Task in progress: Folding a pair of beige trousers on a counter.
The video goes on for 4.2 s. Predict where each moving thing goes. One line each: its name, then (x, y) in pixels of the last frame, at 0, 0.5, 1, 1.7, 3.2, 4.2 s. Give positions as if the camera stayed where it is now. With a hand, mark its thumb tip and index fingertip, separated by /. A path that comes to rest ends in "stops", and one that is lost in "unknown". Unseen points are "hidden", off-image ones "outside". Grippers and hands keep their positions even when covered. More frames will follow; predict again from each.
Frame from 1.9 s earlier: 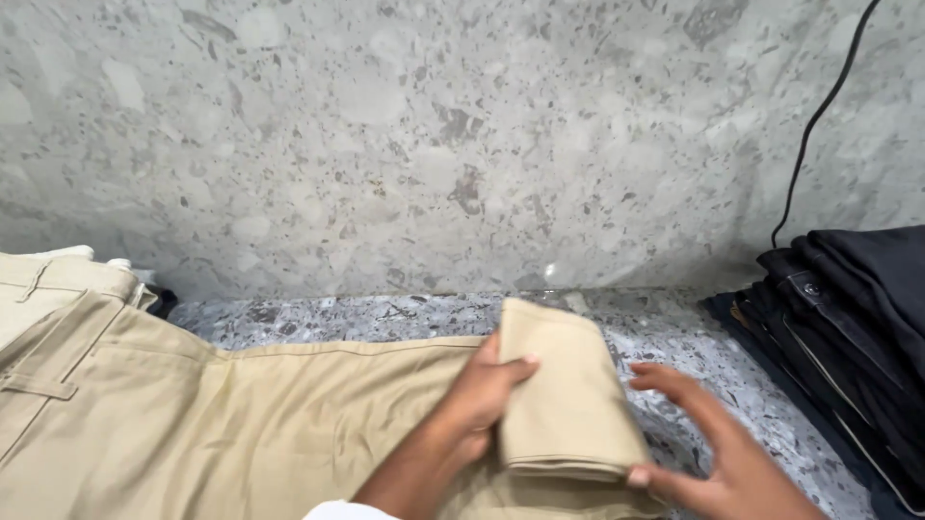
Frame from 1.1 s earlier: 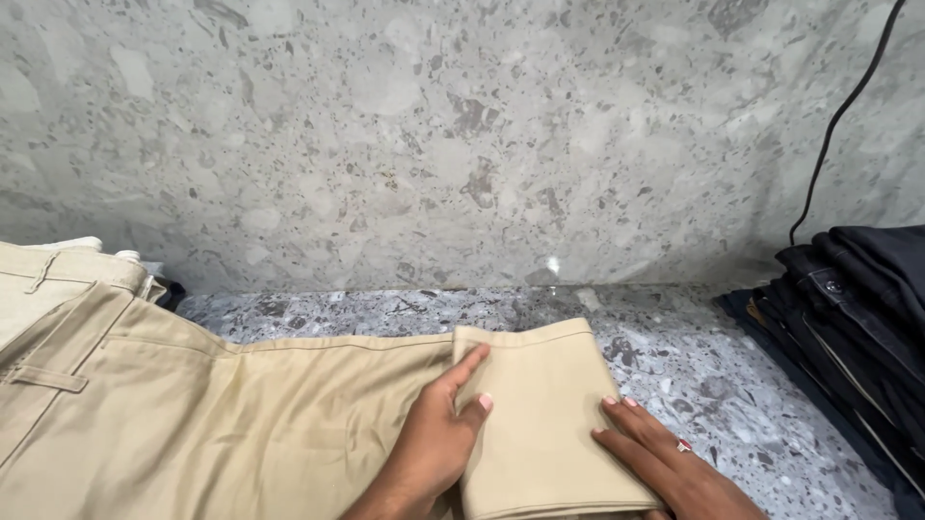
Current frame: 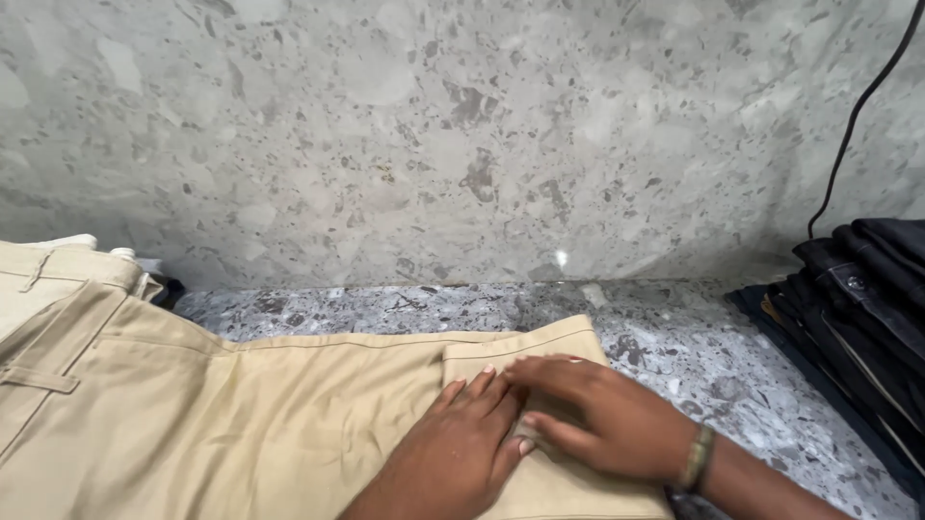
beige trousers: (332, 423) (335, 403) (341, 385) (326, 371) (334, 367) (333, 374)
left hand: (519, 443)/(511, 393) (520, 443)/(500, 375) (487, 367)/(463, 325) (489, 336)/(482, 336) (485, 332)/(484, 331) (485, 332)/(479, 343)
right hand: (542, 417)/(519, 380) (523, 391)/(507, 328) (520, 388)/(512, 324) (524, 391)/(516, 320) stops

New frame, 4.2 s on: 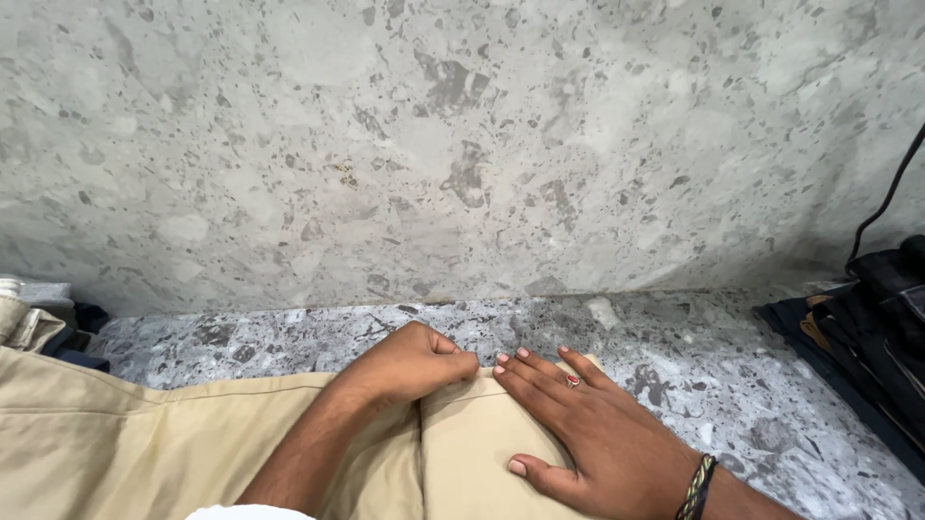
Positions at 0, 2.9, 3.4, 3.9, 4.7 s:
beige trousers: (275, 448) (407, 437) outside outside (394, 519)
right hand: (517, 463)/(503, 367) (697, 387)/(709, 322) outside/(568, 443) outside/(553, 430) outside/(552, 419)

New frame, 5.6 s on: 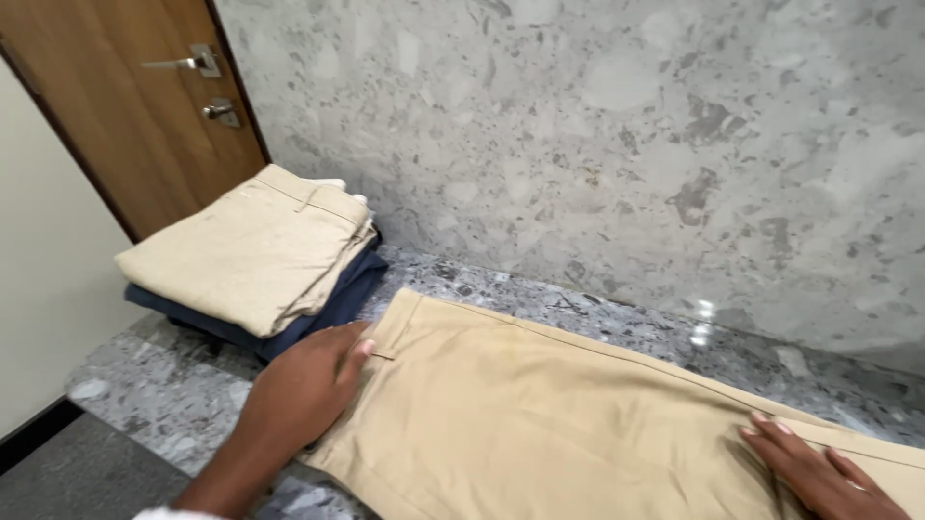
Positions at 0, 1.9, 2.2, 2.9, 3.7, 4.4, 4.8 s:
beige trousers: (578, 426) (517, 429) (577, 442) (574, 470) (580, 424) (610, 429) (574, 417)
left hand: (367, 344)/(361, 329) (241, 480)/(240, 437) (309, 458)/(308, 401) (533, 479)/(524, 403) (756, 478)/(741, 403) (605, 332)/(590, 294) (796, 395)/(768, 412)

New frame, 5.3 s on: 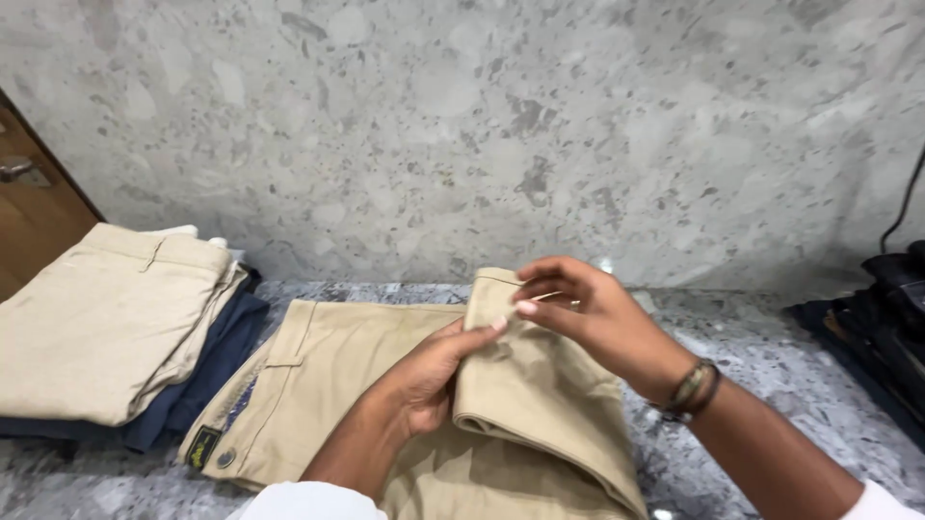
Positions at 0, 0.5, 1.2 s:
beige trousers: (426, 404) (411, 404) (403, 399)
left hand: (486, 307)/(516, 317) (440, 357)/(443, 320) (437, 376)/(409, 325)
right hand: (528, 308)/(517, 281) (550, 385)/(542, 337) (523, 483)/(491, 388)

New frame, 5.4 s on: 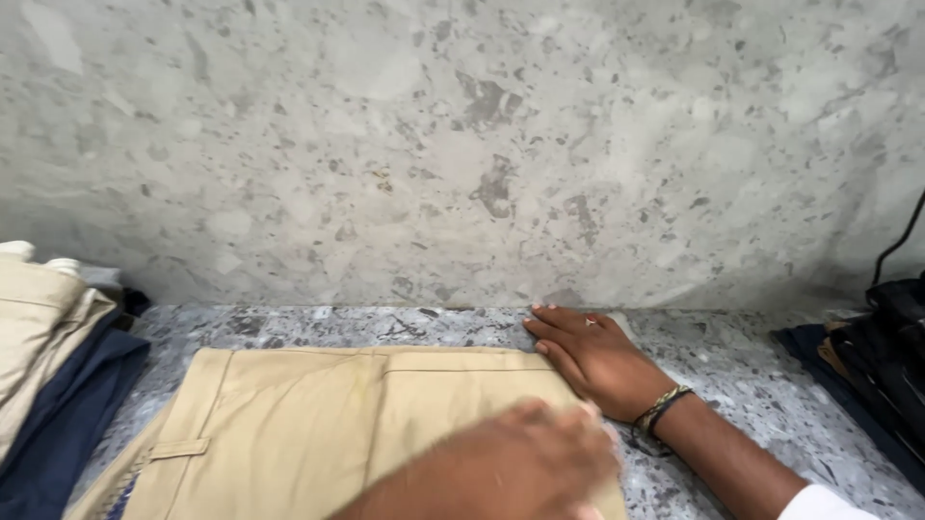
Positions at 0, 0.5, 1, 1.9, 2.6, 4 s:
beige trousers: (376, 441) (383, 442) (377, 439) (351, 428) (351, 428) (346, 498)
right hand: (547, 350)/(532, 324) (551, 349)/(536, 326) (550, 351)/(537, 327) (549, 355)/(530, 328) (549, 356)/(531, 329) (447, 514)/(407, 448)

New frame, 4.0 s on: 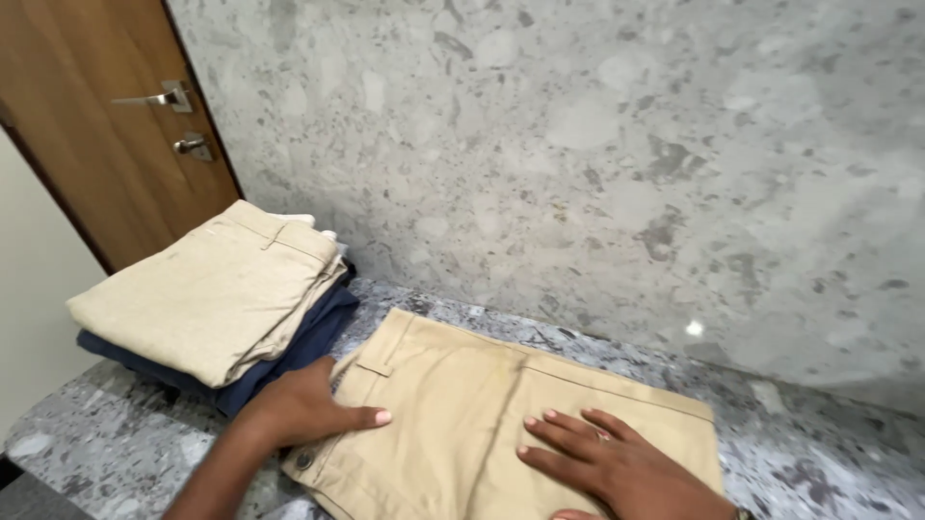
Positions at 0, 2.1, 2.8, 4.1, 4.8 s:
beige trousers: (499, 441) (622, 472) (556, 462) (547, 436) (547, 441)
left hand: (381, 413)/(328, 381) (642, 440)/(649, 396) (458, 403)/(420, 394) (423, 423)/(423, 384) (429, 420)/(433, 387)

